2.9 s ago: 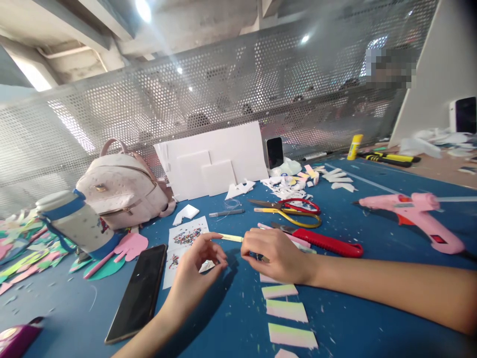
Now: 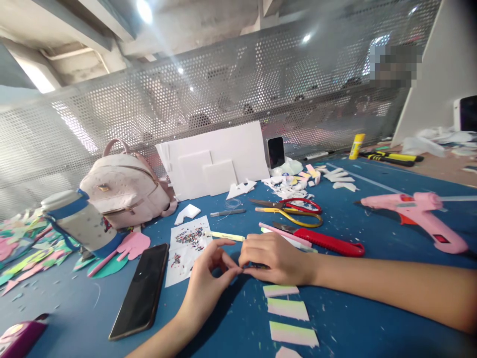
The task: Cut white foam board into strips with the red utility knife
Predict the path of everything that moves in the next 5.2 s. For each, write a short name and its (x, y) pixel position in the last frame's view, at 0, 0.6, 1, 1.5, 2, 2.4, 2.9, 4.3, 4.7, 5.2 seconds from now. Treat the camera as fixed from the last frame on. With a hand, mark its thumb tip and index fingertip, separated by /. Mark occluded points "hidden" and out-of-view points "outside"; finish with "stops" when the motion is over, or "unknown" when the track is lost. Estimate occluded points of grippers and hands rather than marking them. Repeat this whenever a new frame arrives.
left hand: (241, 267)/(236, 246) (239, 271)/(239, 254) (241, 273)/(239, 266) (212, 247)/(213, 246) (207, 257)/(208, 261) (212, 261)/(210, 265) (197, 237)/(198, 242) (182, 233)/(182, 233) (183, 237)/(184, 238) (182, 241)/(187, 241)
right hand: (244, 270)/(245, 271) (249, 264)/(246, 267) (248, 266)/(245, 272) (246, 260)/(246, 265) (247, 259)/(247, 264) (247, 260)/(247, 266) (246, 260)/(247, 266) (247, 264)/(245, 269) stops

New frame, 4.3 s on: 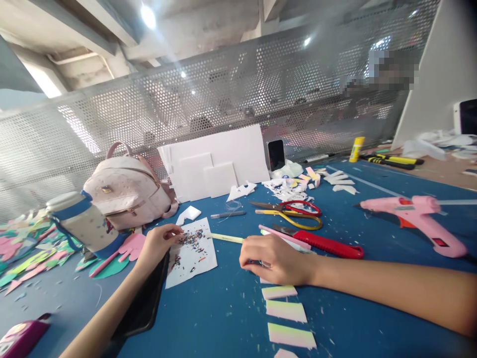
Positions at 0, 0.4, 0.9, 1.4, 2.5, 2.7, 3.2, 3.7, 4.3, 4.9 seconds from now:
left hand: (183, 235)/(182, 235) (183, 239)/(185, 240) (182, 243)/(187, 243) (186, 242)/(191, 241) (183, 242)/(189, 236) (184, 242)/(189, 235) (182, 237)/(185, 229) (184, 239)/(185, 229) (183, 239)/(184, 230) (179, 230)/(178, 227)

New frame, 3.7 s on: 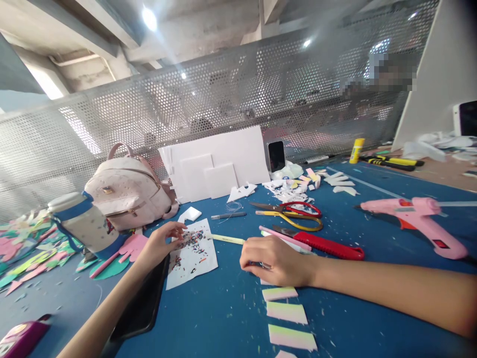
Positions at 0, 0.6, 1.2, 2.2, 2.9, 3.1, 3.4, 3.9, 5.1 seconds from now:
left hand: (184, 239)/(185, 229) (183, 239)/(185, 231) (180, 231)/(178, 228) (180, 237)/(186, 232) (181, 235)/(182, 225) (180, 235)/(182, 225) (181, 236)/(184, 226) (181, 237)/(187, 229) (176, 235)/(181, 223)

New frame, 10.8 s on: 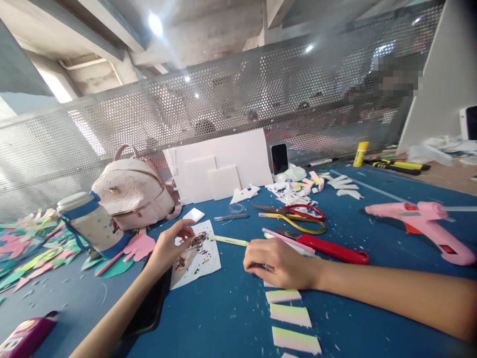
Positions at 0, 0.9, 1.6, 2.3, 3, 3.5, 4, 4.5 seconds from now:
left hand: (192, 237)/(196, 225) (237, 260)/(228, 248) (235, 259)/(228, 249) (239, 259)/(229, 249) (239, 259)/(231, 252) (245, 266)/(237, 262) (246, 266)/(240, 272) (245, 265)/(240, 265)
right hand: (250, 268)/(249, 274) (257, 259)/(258, 265) (256, 259)/(258, 264) (255, 261)/(257, 267) (252, 265)/(251, 269) (251, 267)/(250, 271) stops

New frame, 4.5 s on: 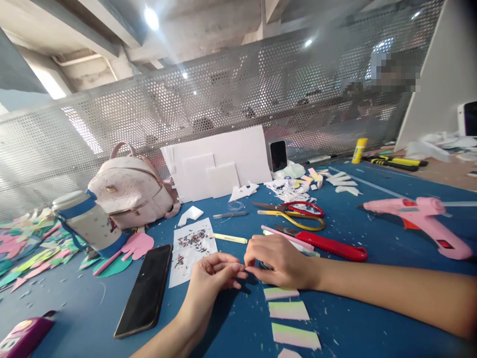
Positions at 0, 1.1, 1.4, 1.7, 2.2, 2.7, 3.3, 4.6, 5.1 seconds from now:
left hand: (245, 262)/(239, 262) (250, 278)/(249, 285) (238, 270)/(239, 275) (229, 266)/(228, 273) (177, 246)/(179, 249) (189, 245)/(191, 248) (192, 244)/(191, 247) (234, 266)/(233, 267) (234, 266)/(235, 271)
right hand: (250, 267)/(250, 269) (254, 264)/(250, 269) (248, 263)/(248, 268) (248, 263)/(249, 266) (251, 261)/(252, 266) (252, 262)/(251, 267) (251, 263)/(250, 269) (252, 253)/(253, 257) (251, 253)/(252, 257)

